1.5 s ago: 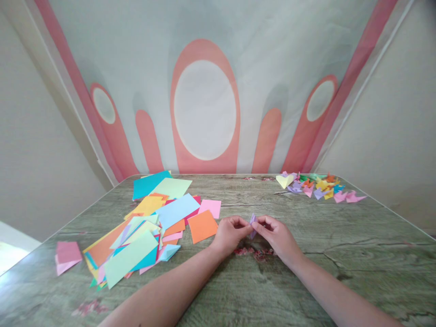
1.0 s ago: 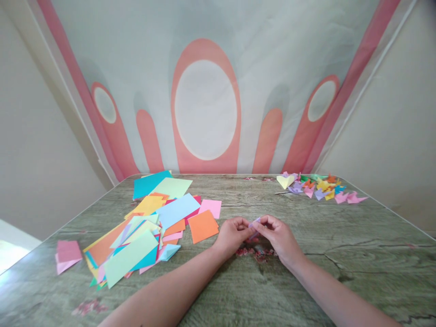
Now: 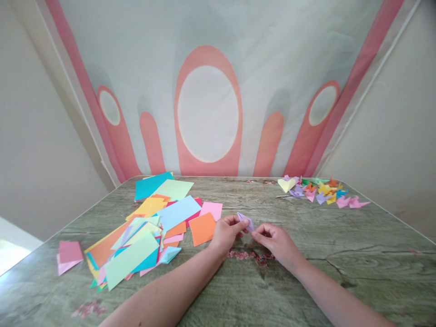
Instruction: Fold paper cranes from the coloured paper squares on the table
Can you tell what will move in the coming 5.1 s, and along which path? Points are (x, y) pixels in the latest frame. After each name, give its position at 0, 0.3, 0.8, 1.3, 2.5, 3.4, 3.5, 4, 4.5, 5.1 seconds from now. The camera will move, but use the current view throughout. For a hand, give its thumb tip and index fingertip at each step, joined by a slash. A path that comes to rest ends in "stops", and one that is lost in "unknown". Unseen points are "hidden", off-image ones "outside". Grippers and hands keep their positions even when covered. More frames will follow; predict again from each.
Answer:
right hand: (252, 233)/(256, 240) (251, 232)/(256, 241) (252, 231)/(254, 239) (252, 230)/(255, 239) (256, 226)/(255, 230) stops

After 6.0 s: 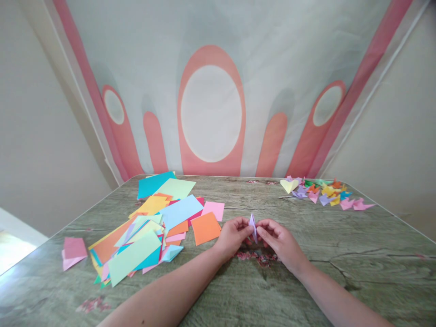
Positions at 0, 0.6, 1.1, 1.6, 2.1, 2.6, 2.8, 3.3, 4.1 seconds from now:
left hand: (258, 228)/(255, 229) (257, 226)/(256, 230) (256, 225)/(254, 229) (257, 229)/(256, 229) (256, 227)/(255, 230) (257, 227)/(254, 229) (256, 227)/(253, 229) (257, 226)/(251, 230) (261, 233)/(256, 238)
right hand: (258, 229)/(255, 230) (258, 231)/(257, 228) (257, 231)/(256, 227) (259, 228)/(257, 230) (258, 228)/(258, 233) (256, 230)/(256, 235) (254, 230)/(256, 236) (261, 225)/(258, 230) (260, 226)/(260, 216)

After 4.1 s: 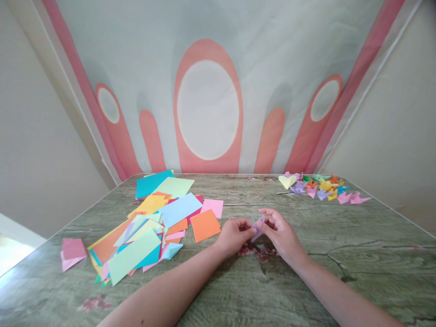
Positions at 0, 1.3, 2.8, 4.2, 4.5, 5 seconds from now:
left hand: (260, 229)/(255, 234) (256, 224)/(251, 227) (260, 234)/(255, 237) (259, 228)/(253, 234) (256, 223)/(250, 230) (255, 222)/(249, 229)
right hand: (258, 222)/(258, 212) (254, 227)/(254, 231) (257, 225)/(256, 232) (256, 225)/(256, 230) (260, 222)/(260, 226) (256, 227)/(256, 231)

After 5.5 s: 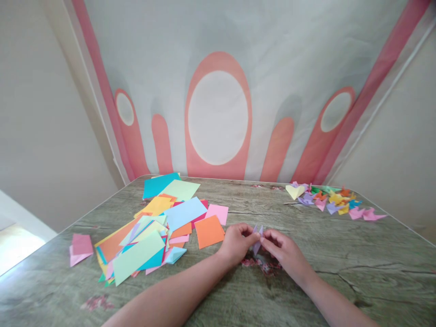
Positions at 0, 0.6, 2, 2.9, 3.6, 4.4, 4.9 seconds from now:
lavender paper crane: (258, 240) (258, 241) (256, 239) (260, 236) (257, 237) (257, 237) (261, 230)
left hand: (260, 236)/(257, 240) (258, 236)/(256, 242) (256, 235)/(252, 240) (260, 234)/(254, 240) (260, 235)/(255, 238) (261, 234)/(252, 237) (265, 234)/(262, 232)

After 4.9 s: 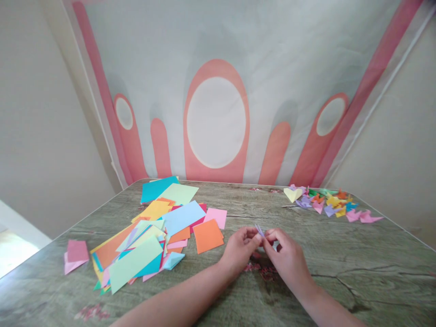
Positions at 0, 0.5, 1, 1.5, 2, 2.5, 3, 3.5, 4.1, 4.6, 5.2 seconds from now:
lavender paper crane: (260, 233) (256, 236) (260, 238) (256, 241) stops
left hand: (264, 237)/(261, 235) (263, 239)/(262, 246) (264, 241)/(261, 247) (260, 236)/(257, 244) (264, 241)/(261, 245) (264, 242)/(259, 245) (264, 240)/(258, 244) (263, 238)/(258, 243) stops
right hand: (263, 239)/(266, 245) (263, 237)/(261, 233) (267, 234)/(264, 242) (264, 237)/(258, 235) (265, 240)/(264, 239) (264, 243)/(263, 243) stops

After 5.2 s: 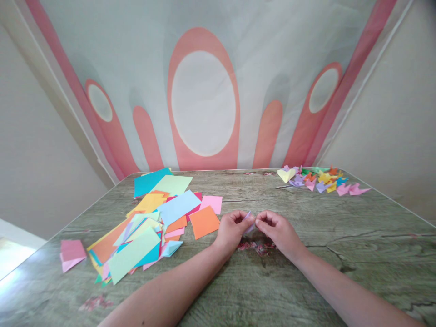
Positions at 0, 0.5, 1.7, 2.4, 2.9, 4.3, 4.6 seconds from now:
right hand: (256, 221)/(257, 225) (258, 223)/(258, 225) (256, 220)/(255, 223) (257, 217)/(255, 220) (254, 221)/(257, 227) (261, 216)/(254, 213) (261, 218)/(254, 213)

